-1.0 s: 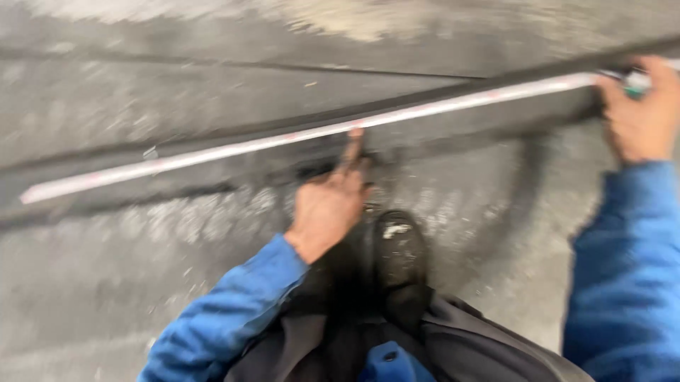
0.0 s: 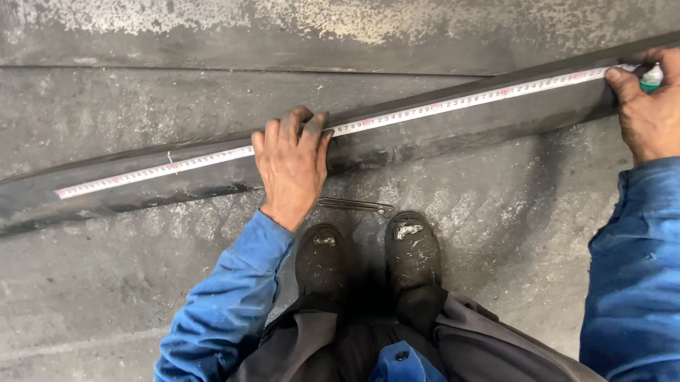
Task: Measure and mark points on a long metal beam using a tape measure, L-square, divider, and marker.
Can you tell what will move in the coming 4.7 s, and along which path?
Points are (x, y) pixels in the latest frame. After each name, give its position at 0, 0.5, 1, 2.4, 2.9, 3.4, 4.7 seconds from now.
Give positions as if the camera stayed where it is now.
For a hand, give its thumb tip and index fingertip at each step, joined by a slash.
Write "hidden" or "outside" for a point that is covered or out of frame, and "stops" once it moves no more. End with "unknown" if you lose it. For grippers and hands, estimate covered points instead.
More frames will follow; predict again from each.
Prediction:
green marker pen with white tip: (650, 79) (584, 131) (536, 170) (407, 129) stops
left hand: (327, 132)/(323, 113) (332, 133)/(327, 132) (322, 129)/(328, 121) stops

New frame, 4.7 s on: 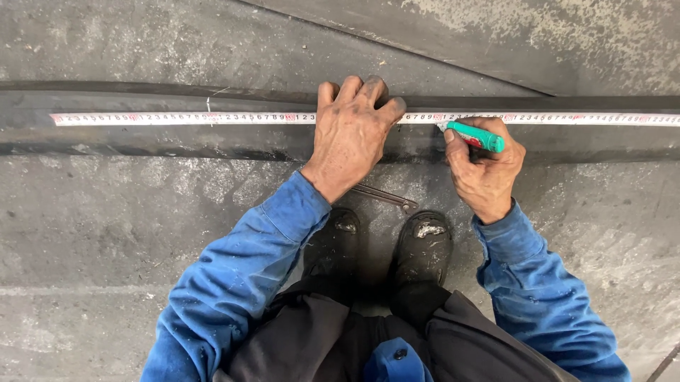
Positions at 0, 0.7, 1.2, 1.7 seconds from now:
white tape measure: (416, 118) (417, 118) (417, 118) (394, 118)
green marker pen with white tip: (473, 135) (472, 135) (500, 116) (481, 110)
left hand: (396, 110)/(395, 113) (398, 110)/(393, 116) (379, 118)/(393, 106) (227, 108)/(217, 94)
right hand: (452, 132)/(458, 128) (451, 134)/(459, 129) (477, 125)/(480, 107) (462, 119)/(466, 105)

